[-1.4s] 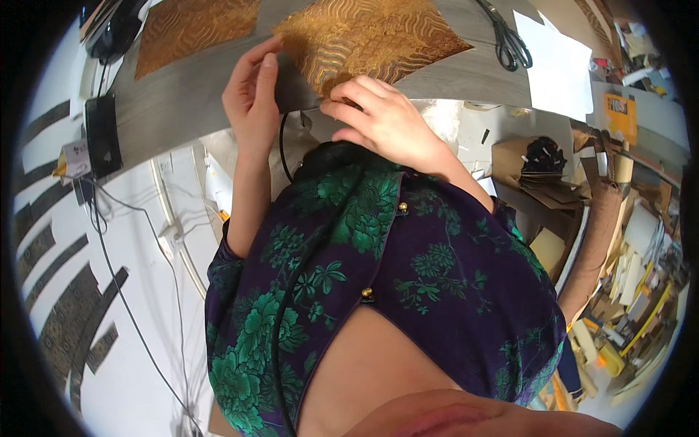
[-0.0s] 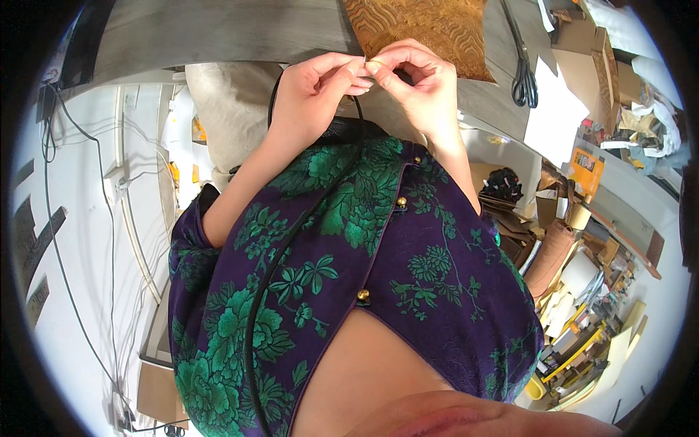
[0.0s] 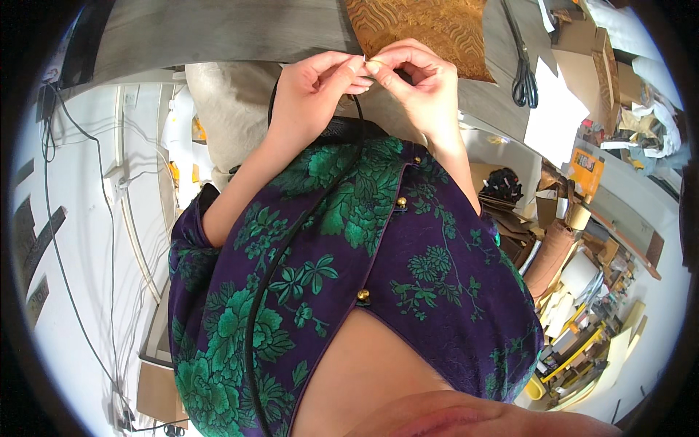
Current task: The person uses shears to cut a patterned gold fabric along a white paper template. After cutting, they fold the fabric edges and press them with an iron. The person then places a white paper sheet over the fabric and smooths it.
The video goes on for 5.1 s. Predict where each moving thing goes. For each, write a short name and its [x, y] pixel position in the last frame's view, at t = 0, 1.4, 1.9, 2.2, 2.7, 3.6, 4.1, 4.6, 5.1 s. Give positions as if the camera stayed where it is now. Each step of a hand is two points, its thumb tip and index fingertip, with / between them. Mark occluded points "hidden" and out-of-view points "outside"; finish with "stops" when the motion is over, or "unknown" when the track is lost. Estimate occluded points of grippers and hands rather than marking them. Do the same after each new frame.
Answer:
gold patterned fabric piece with glossy gray-green back: [421, 27] [423, 30] [425, 29] [434, 28] [431, 24] [432, 33] [466, 63] [506, 84] [536, 99]
white backing paper sheet: hidden [365, 63] [372, 50] [378, 46] [377, 51] [372, 32] [388, 29] [398, 32] [402, 32]
left hand: [355, 65]/[366, 65] [355, 69]/[365, 69] [339, 76]/[349, 77] [333, 75]/[339, 79] [372, 6]/outside [375, 11]/outside [384, 23]/outside [377, 22]/outside [370, 19]/outside
right hand: [375, 69]/[374, 64] [379, 57]/[378, 55] [440, 25]/[437, 27] [460, 19]/[456, 19] [443, 12]/[438, 12] [436, 11]/[435, 22] [496, 61]/[489, 67] [556, 100]/[551, 99] [582, 124]/[578, 115]

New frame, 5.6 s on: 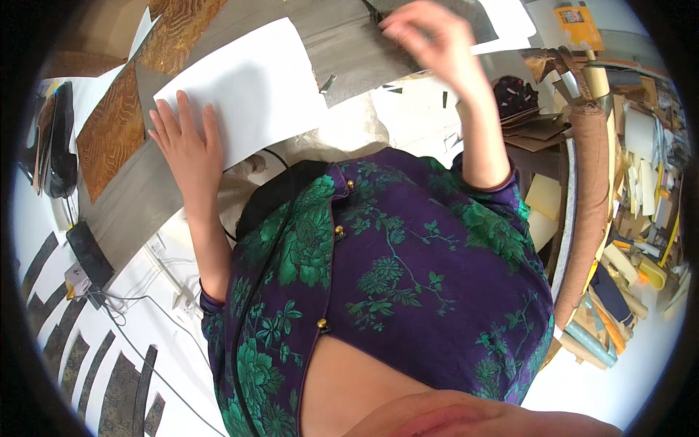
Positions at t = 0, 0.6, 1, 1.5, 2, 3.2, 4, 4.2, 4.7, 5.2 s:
gold patterned fabric piece with glossy gray-green back: [110, 131] [110, 131] [110, 131] [110, 131] [110, 131] [195, 143] [212, 142] [216, 138] [212, 124] [156, 84]
white backing paper sheet: [246, 93] [251, 93] [245, 90] [260, 90] [298, 90] hidden hidden hidden hidden hidden
white backing paper sheet: hidden hidden hidden hidden hidden hidden hidden [282, 139] [279, 103] outside
small fabric scrap: [328, 83] [396, 85] [406, 117] hidden hidden hidden hidden hidden hidden hidden
left hand: [212, 113]/[183, 93] [283, 125]/[255, 77] [275, 131]/[267, 89] [289, 136]/[290, 109] [315, 146]/[324, 121] [266, 144]/[263, 130] [283, 154]/[278, 137] [272, 149]/[272, 139] [189, 117]/[199, 108] [147, 112]/[150, 115]
right hand: [404, 24]/[403, 17] [408, 84]/[409, 81] [417, 127]/[411, 120] [426, 124]/[427, 123] [446, 108]/[445, 100] [288, 126]/[291, 140] [294, 140]/[291, 142] [288, 138]/[285, 141] [322, 105]/[319, 111] outside

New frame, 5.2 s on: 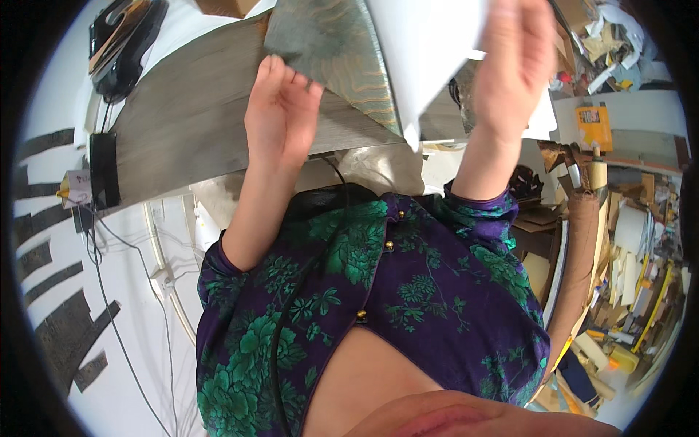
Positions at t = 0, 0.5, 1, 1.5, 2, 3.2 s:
gold patterned fabric piece with glossy gray-green back: [466, 93] [466, 93] [466, 93] [466, 93] [466, 93] [469, 121]
gold patterned fabric piece with glossy gray-green back: [333, 55] [241, 148] [272, 132] [295, 125] [256, 112] [265, 93]
white backing paper sheet: [428, 55] [308, 131] [340, 112] [449, 127] [460, 226] hidden
left hand: [268, 72]/[272, 75] [233, 144]/[217, 122] [282, 117]/[260, 91] [277, 119]/[244, 90] [262, 124]/[241, 96] [392, 132]/[395, 134]
right hand: [470, 69]/[466, 58] [288, 111]/[292, 109] [391, 97]/[390, 99] [517, 166]/[513, 167] [498, 185]/[497, 188] [448, 158]/[445, 145]

